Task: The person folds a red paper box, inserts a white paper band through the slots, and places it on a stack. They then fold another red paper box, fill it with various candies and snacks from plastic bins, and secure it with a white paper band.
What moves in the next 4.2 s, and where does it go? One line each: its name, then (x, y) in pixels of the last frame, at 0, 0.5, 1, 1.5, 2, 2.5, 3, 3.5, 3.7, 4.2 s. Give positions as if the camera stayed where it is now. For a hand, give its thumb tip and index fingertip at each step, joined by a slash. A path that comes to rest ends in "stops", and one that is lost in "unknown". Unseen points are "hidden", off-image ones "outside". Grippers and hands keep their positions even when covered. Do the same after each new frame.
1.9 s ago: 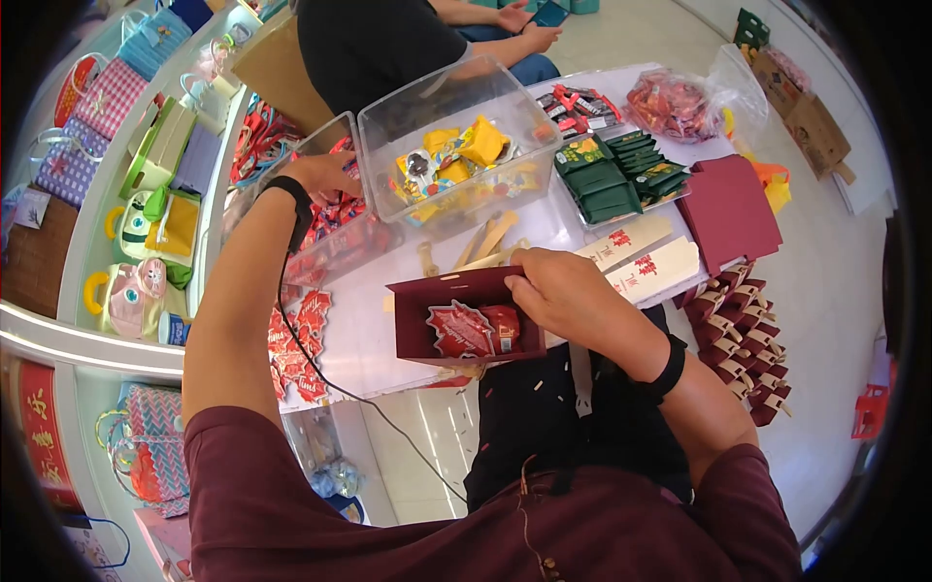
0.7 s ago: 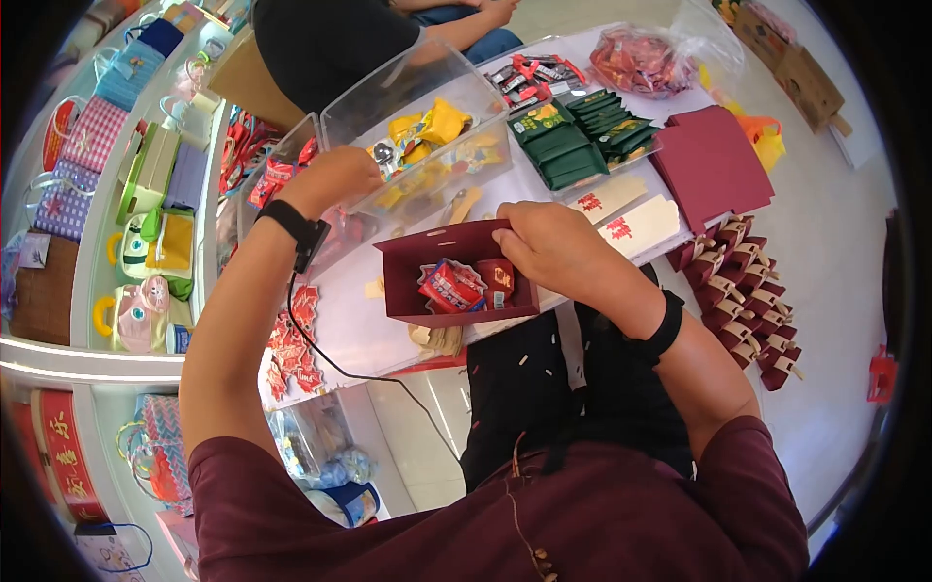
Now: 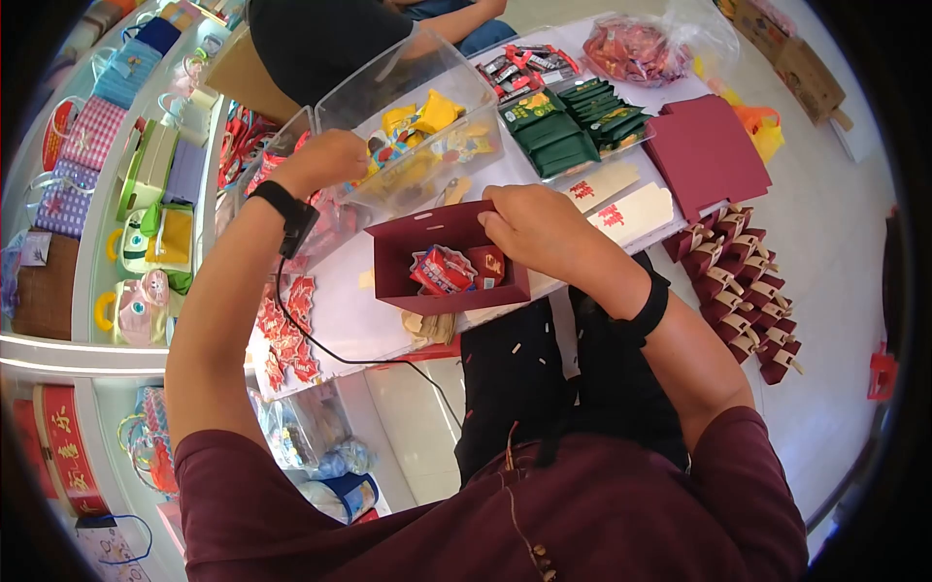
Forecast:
colorful lollipop packet: (379, 151) (464, 265) (466, 253) (466, 253) (466, 253) (466, 253) (466, 253) (466, 253) hidden hidden
yellow snack packet: (438, 112) (438, 112) (438, 112) (454, 112) (381, 80) (487, 266) stops
left hand: (359, 168)/(356, 164) (416, 263)/(413, 251) (429, 114)/(413, 113) (458, 124)/(441, 117) (366, 99)/(363, 82) (397, 302)/(361, 230) (424, 302)/(397, 282) (430, 305)/(403, 295) (431, 309)/(404, 297) (423, 302)/(400, 292)
right hand: (489, 219)/(499, 219) (485, 215)/(498, 214) (487, 219)/(495, 218) (487, 218)/(493, 216) (483, 214)/(501, 213) (483, 218)/(501, 215) (423, 254)/(443, 243) (462, 257)/(467, 242) (452, 267)/(455, 256) (576, 78)/(577, 75)

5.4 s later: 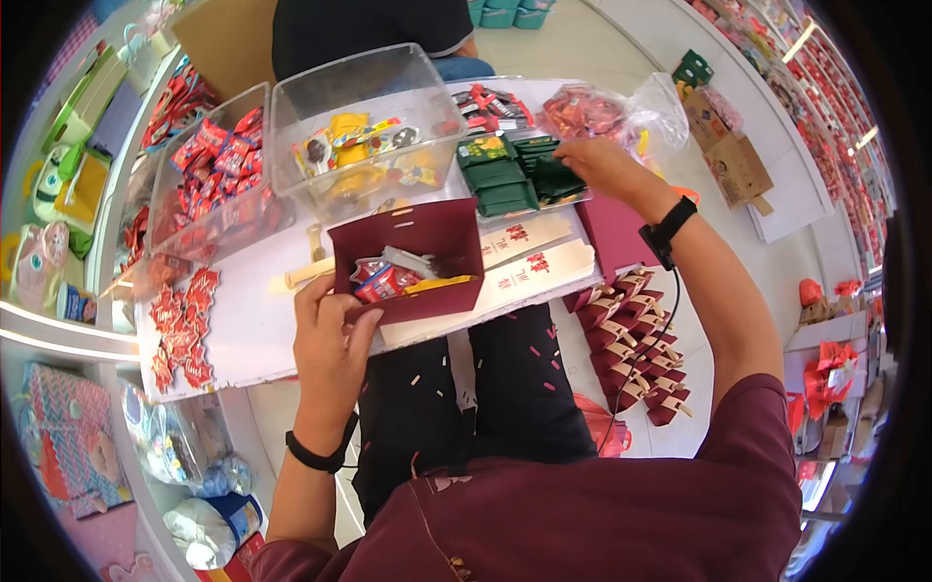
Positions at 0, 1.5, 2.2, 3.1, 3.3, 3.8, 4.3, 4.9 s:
maroon paper gift box: (408, 265) (405, 255) (408, 274) (404, 262) (402, 263) (456, 356) (480, 411) (480, 474)
dark green snack packet: (553, 157) (424, 273) (424, 273) hidden hidden hidden hidden hidden
black and red candy bar: hidden (498, 110) (397, 240) (414, 246) hidden hidden hidden hidden
left hand: (370, 313)/(353, 303) (374, 309)/(354, 287) (376, 323)/(360, 300) (368, 289)/(337, 242) (372, 293)/(348, 257) (401, 368)/(385, 326) (438, 417)/(426, 406) (446, 466)/(432, 461)
right hand: (565, 163)/(559, 155) (513, 117)/(508, 112) (411, 239)/(399, 217) (457, 274)/(468, 212) (457, 270)/(470, 238) (521, 343)/(525, 332) (537, 386)/(546, 389) (534, 456)/(542, 434)

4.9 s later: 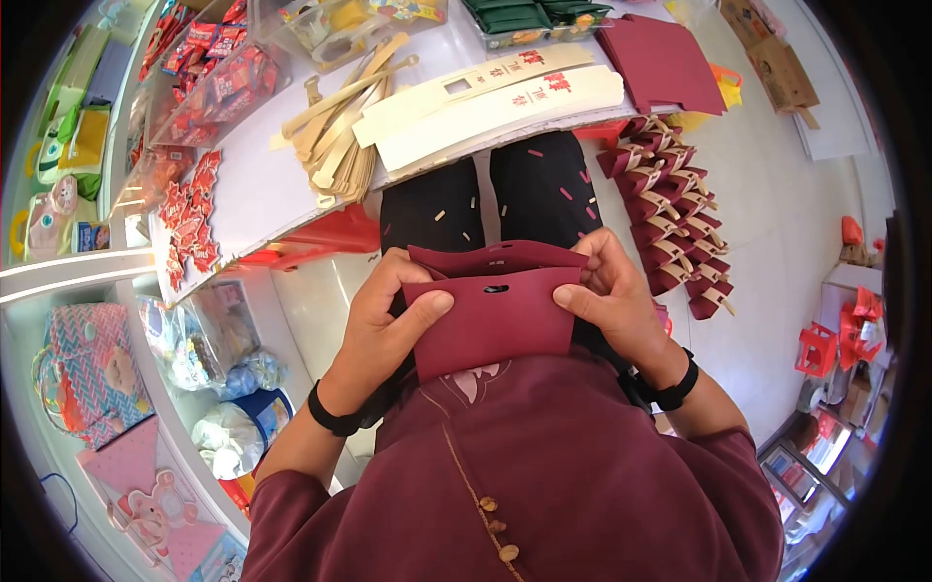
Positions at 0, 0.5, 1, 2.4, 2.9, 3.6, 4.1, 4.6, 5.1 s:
maroon paper gift box: (492, 311) (487, 314) (465, 241) (410, 81) (429, 83) (420, 83) stops
dark green snack packet: hidden hidden hidden hidden hidden (419, 75) (438, 63) (414, 67) (419, 62)
left hand: (448, 298)/(431, 293) (446, 294)/(426, 238) (421, 232)/(405, 187) (355, 5)/outside (421, 19)/outside (388, 84)/(422, 60) (401, 80)/(406, 72) (363, 69)/(349, 74) (381, 50)/(370, 53)
right hand: (561, 290)/(571, 263) (535, 287)/(516, 264) (527, 198)/(503, 180) (457, 78)/(446, 40) (456, 75)/(444, 38) (458, 83)/(446, 40) (460, 83)/(450, 37) stops

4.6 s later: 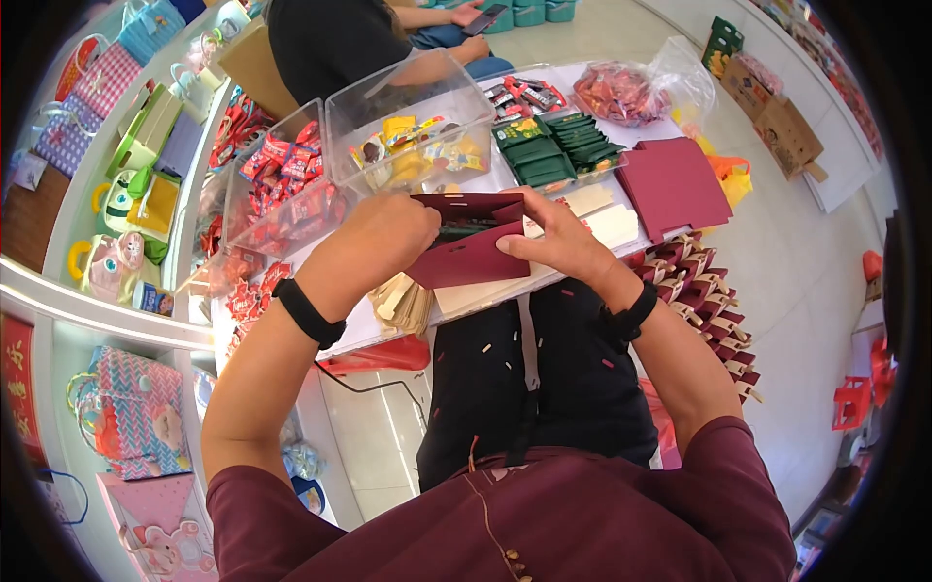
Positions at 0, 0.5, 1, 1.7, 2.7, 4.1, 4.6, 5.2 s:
maroon paper gift box: (469, 244) (471, 245) (475, 244) (460, 241) (503, 257) (542, 234) (527, 242) (530, 281)
left hand: (427, 232)/(415, 234) (441, 219)/(432, 220) (452, 231)/(448, 215) (421, 275)/(385, 205) (448, 242)/(449, 233) (461, 247)/(476, 220) (471, 264)/(465, 250) (446, 265)/(454, 266)
right hand: (502, 244)/(494, 202) (505, 244)/(493, 202) (504, 244)/(493, 200) (502, 232)/(491, 208) (571, 201)/(544, 182) (617, 179)/(584, 158) (588, 199)/(563, 186) (598, 281)/(571, 230)

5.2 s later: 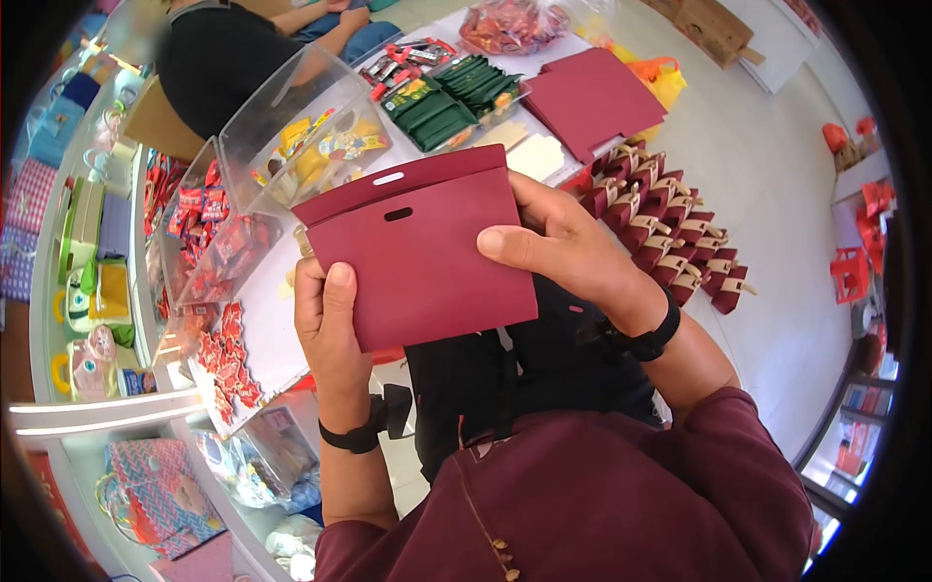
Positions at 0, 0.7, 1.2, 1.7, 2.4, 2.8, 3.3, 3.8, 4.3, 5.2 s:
maroon paper gift box: (422, 255) (454, 253) (531, 291) (530, 341) (453, 358) (456, 382) (478, 411) (483, 415) (487, 417) (488, 421)
left hand: (336, 266)/(348, 263) (362, 239)/(380, 226) (444, 282)/(450, 285) (479, 341)/(433, 294) (402, 334)/(407, 321) (410, 364)/(413, 352) (443, 403)/(443, 390) (441, 400)/(449, 397) (443, 404)/(451, 386) (446, 402)/(447, 398)
right hand: (485, 233)/(451, 184) (522, 240)/(488, 190) (603, 258)/(568, 231) (587, 283)/(553, 271) (472, 330)/(460, 311) (470, 349)/(461, 341) (489, 381)/(479, 376) (491, 387)/(479, 378) (498, 377)/(479, 368) (505, 383)/(492, 387)

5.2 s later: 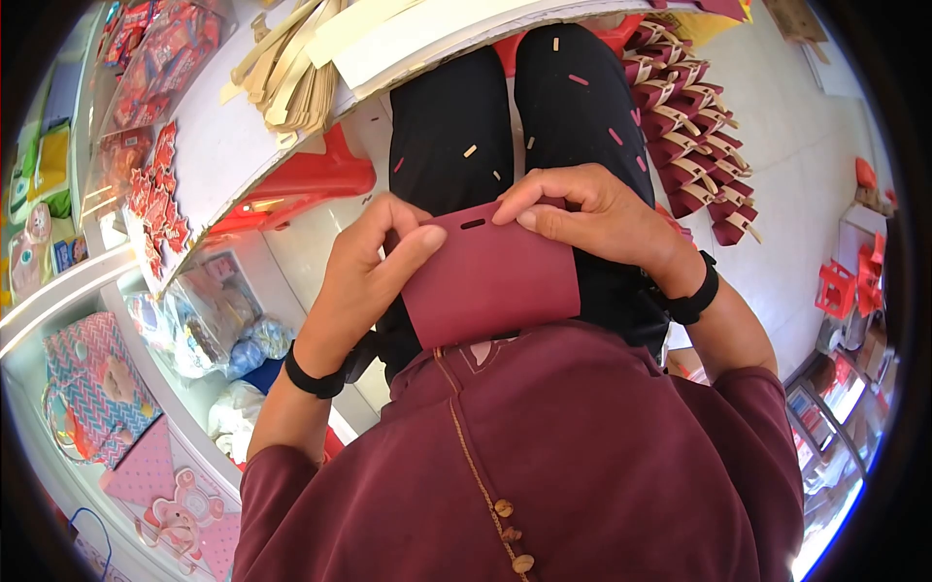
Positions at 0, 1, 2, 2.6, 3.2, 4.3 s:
maroon paper gift box: (488, 274) (491, 276) (508, 114) (513, 116) (510, 123) (537, 130)
white paper band with red characters: outside outside outside outside outside (362, 132)
left hand: (429, 235)/(429, 231) (444, 219)/(442, 213) outside outside outside (242, 54)/outside
right hand: (524, 219)/(501, 223) (504, 225)/(506, 217) (563, 95)/(571, 93) (560, 100)/(566, 95) (555, 101)/(561, 97) (534, 96)/(530, 89)

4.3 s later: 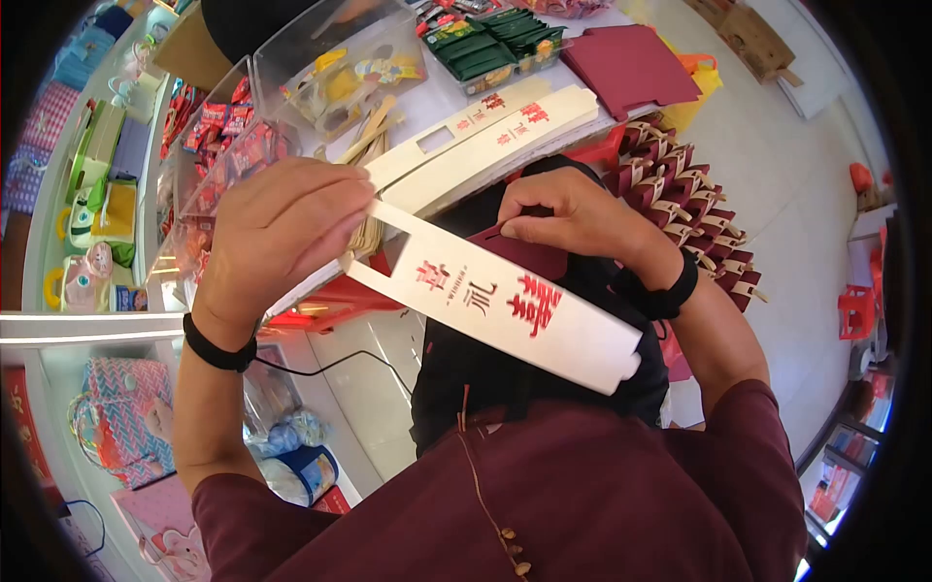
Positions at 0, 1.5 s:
maroon paper gift box: (517, 252) (614, 216)
white paper band with red characters: (408, 259) (594, 213)
left hand: (344, 208)/(360, 183) (600, 187)/(599, 168)
right hand: (512, 229)/(511, 224) (645, 190)/(643, 185)

